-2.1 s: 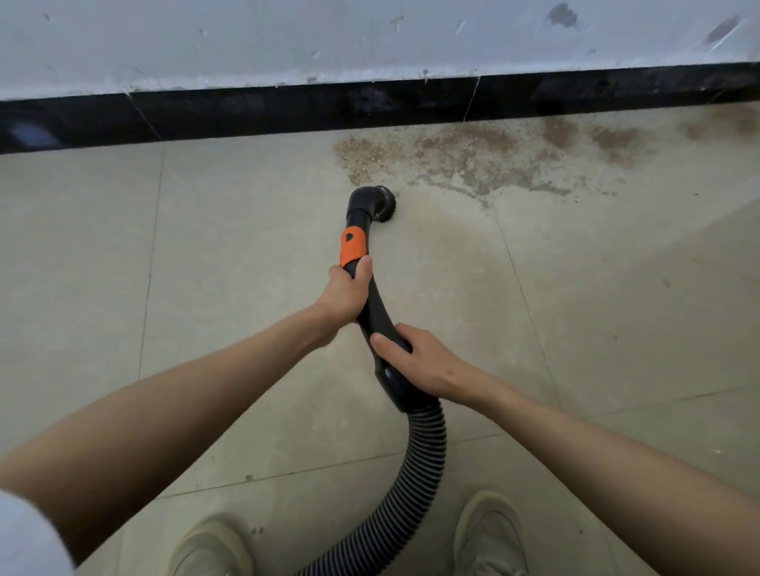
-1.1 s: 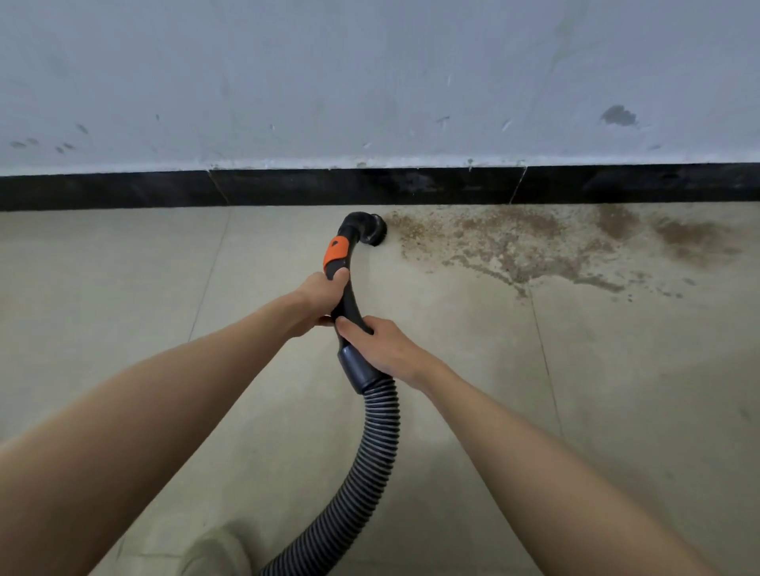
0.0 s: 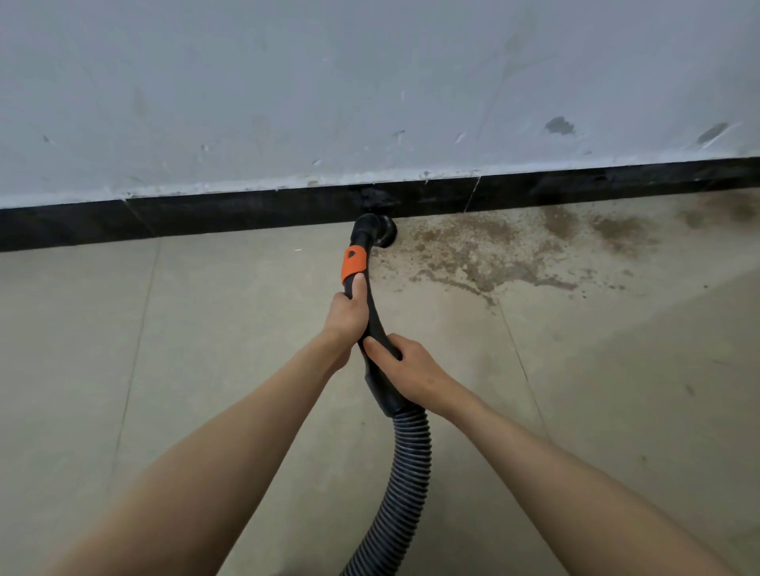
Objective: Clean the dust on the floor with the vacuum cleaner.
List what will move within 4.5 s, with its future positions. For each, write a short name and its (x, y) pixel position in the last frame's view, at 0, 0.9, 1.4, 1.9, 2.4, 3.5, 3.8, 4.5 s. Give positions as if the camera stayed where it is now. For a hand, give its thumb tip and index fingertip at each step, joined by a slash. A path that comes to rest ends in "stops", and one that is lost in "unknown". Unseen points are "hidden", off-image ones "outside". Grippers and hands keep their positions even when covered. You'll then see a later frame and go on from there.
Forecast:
black and orange vacuum handle with brush nozzle and ribbed hose: (375, 329) (391, 363) (356, 399) (402, 402) (406, 383) (411, 332) (443, 326) (399, 351)
left hand: (358, 274)/(362, 302) (377, 303)/(379, 325) (333, 335)/(339, 358) (389, 336)/(391, 361) (392, 319)/(390, 341) (379, 282)/(380, 302) (421, 272)/(418, 293) (370, 297)/(375, 318)
right hand: (361, 337)/(370, 359) (380, 369)/(389, 391) (346, 409)/(360, 432) (389, 412)/(399, 436) (390, 392)/(400, 416) (404, 338)/(415, 358) (436, 330)/(447, 351) (393, 357)/(410, 376)

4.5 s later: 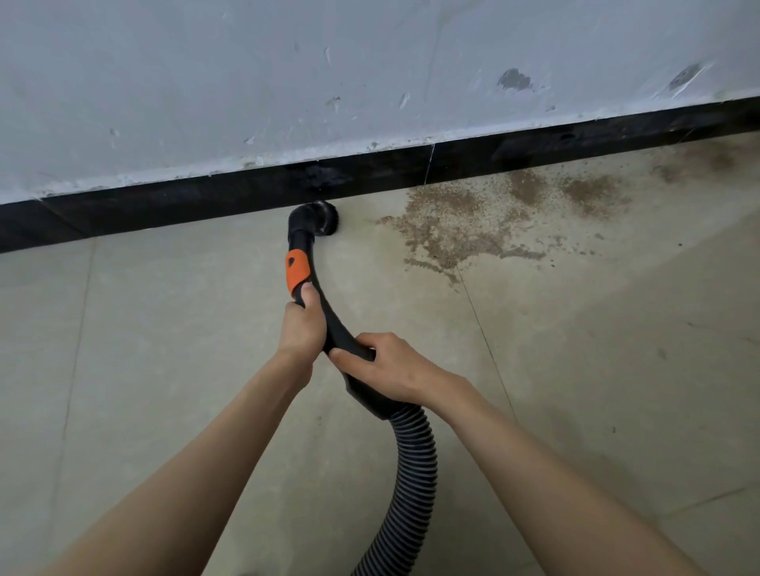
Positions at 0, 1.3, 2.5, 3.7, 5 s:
black and orange vacuum handle with brush nozzle and ribbed hose: (341, 340) (322, 325) (415, 371) (443, 420) (459, 388)
left hand: (308, 283)/(320, 306) (286, 275)/(299, 296) (389, 302)/(392, 320) (414, 343)/(416, 358) (437, 318)/(434, 335)
right hand: (329, 348)/(350, 367) (308, 336)/(330, 352) (404, 378)/(414, 397) (437, 434)/(446, 454) (455, 399)/(462, 419)

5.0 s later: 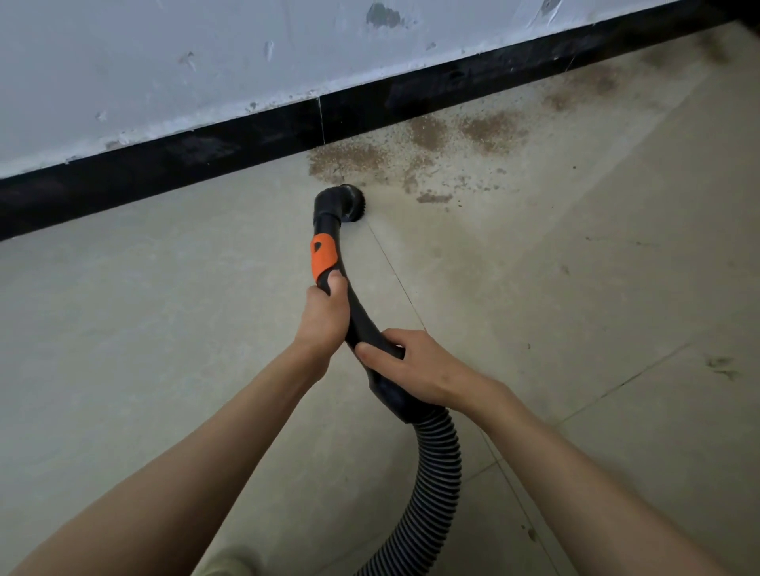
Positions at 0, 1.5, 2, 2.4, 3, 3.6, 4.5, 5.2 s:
black and orange vacuum handle with brush nozzle and ribbed hose: (365, 334) (317, 239) (324, 225) (348, 220) (349, 224) (371, 246) (388, 205) (395, 233)
left hand: (333, 271)/(339, 290) (289, 193)/(301, 222) (298, 181)/(307, 215) (319, 178)/(322, 208) (315, 186)/(326, 212) (340, 205)/(353, 231) (357, 164)/(363, 193) (362, 190)/(364, 218)
right hand: (354, 344)/(369, 363) (300, 239)/(317, 267) (307, 222)/(319, 255) (341, 222)/(358, 245) (344, 225)/(365, 249) (358, 252)/(383, 271) (381, 202)/(395, 229) (390, 232)/(406, 258)

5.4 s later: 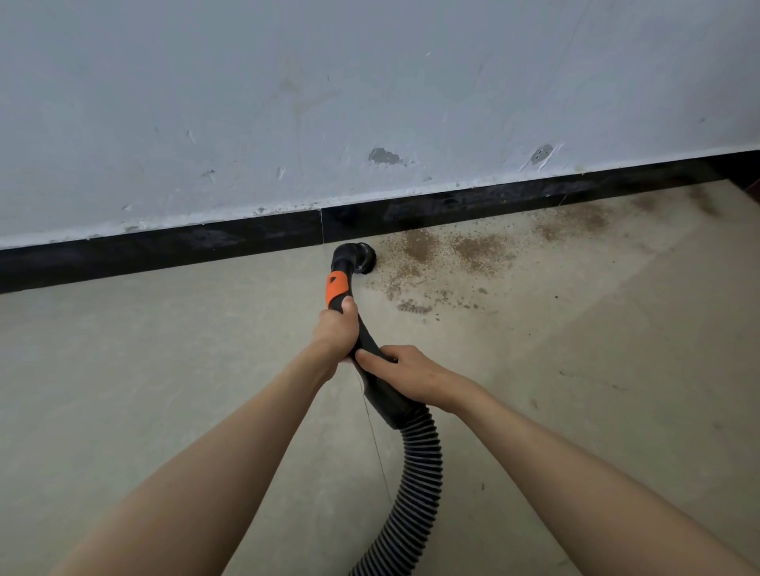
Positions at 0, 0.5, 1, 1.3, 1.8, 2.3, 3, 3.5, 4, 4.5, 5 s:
black and orange vacuum handle with brush nozzle and ribbed hose: (367, 344) (377, 338) (344, 376) (373, 382) (372, 399) (408, 429) (403, 420) (419, 379) (405, 373) (408, 358) (385, 348)
left hand: (347, 297)/(346, 320) (368, 290)/(364, 314) (321, 316)/(333, 345) (359, 319)/(366, 348) (355, 332)/(362, 363) (393, 357)/(396, 383) (382, 351)/(385, 376) (401, 316)/(397, 341) (380, 312)/(381, 337) (389, 294)/(390, 318) (369, 287)/(372, 312)
right hand: (353, 349)/(366, 377) (363, 341)/(374, 367) (326, 386)/(344, 412) (357, 393)/(371, 417) (355, 409)/(373, 435) (390, 442)/(406, 469) (387, 430)/(396, 455) (405, 385)/(416, 411) (390, 378)/(402, 403) (389, 372)/(399, 370) (376, 368)/(387, 360)

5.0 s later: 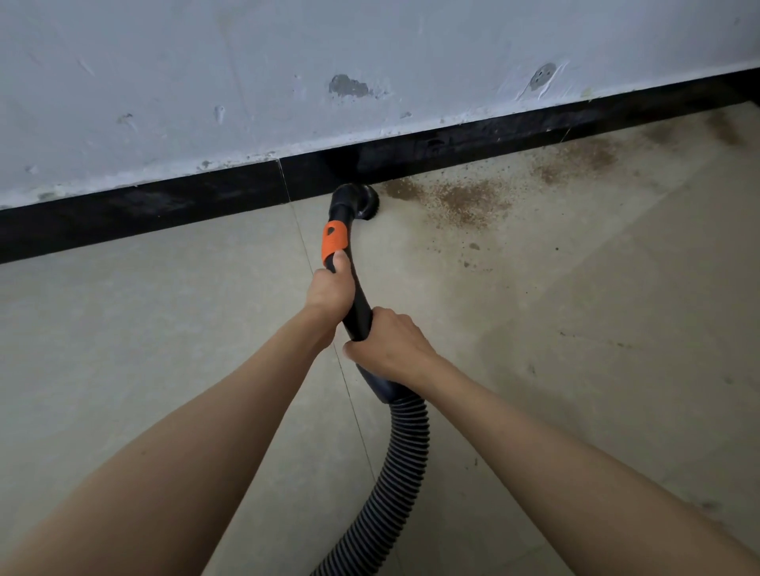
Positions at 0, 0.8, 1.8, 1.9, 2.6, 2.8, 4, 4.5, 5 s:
black and orange vacuum handle with brush nozzle and ribbed hose: (360, 321) (391, 302) (388, 311) (399, 309) (424, 306) (424, 327) (460, 343) (452, 352) (492, 386)
left hand: (337, 251)/(345, 279) (375, 238)/(377, 260) (361, 249)/(363, 269) (374, 246)/(376, 266) (395, 244)/(394, 264) (395, 262)/(396, 283) (440, 278)/(436, 300) (432, 282)/(425, 305) (468, 316)/(465, 341)
right hand: (348, 345)/(362, 335) (379, 323)/(392, 313) (382, 333)/(393, 320) (391, 329)/(403, 317) (418, 324)/(428, 312) (418, 347)/(427, 335) (450, 375)/(456, 361) (443, 386)/(454, 375) (499, 425)/(501, 406)

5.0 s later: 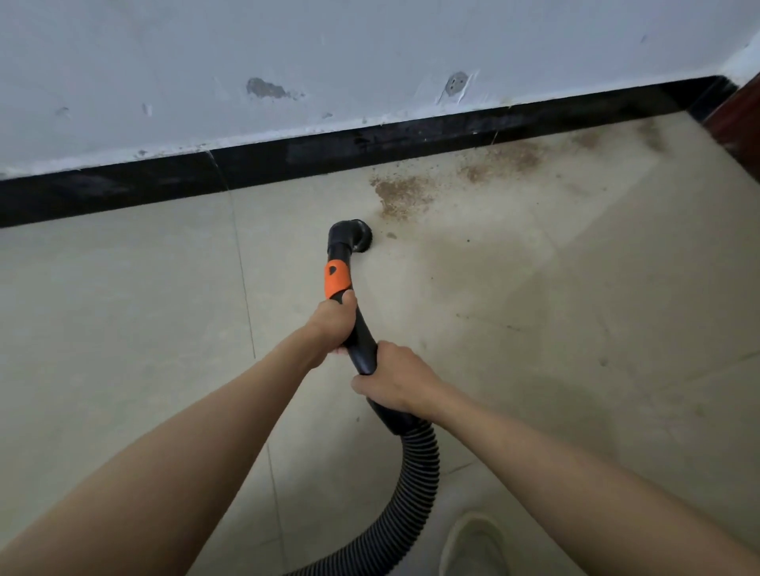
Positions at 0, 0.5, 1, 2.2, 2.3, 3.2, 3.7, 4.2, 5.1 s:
black and orange vacuum handle with brush nozzle and ribbed hose: (363, 352) (400, 351) (407, 356) (478, 339) (474, 342) (411, 312) (397, 280) (385, 271) (416, 257)
left hand: (349, 292)/(351, 314) (383, 282)/(383, 309) (385, 289)/(384, 315) (472, 275)/(467, 304) (470, 276)/(461, 305) (394, 252)/(387, 277) (378, 223)/(373, 250) (364, 216)/(361, 242) (399, 202)/(393, 228)
right hand: (357, 381)/(368, 368) (394, 380)/(397, 364) (404, 382)/(415, 371) (467, 359)/(480, 354) (464, 363)/(476, 357) (408, 334)/(417, 327) (394, 299)/(403, 294) (384, 289)/(392, 283) (413, 274)/(419, 266)

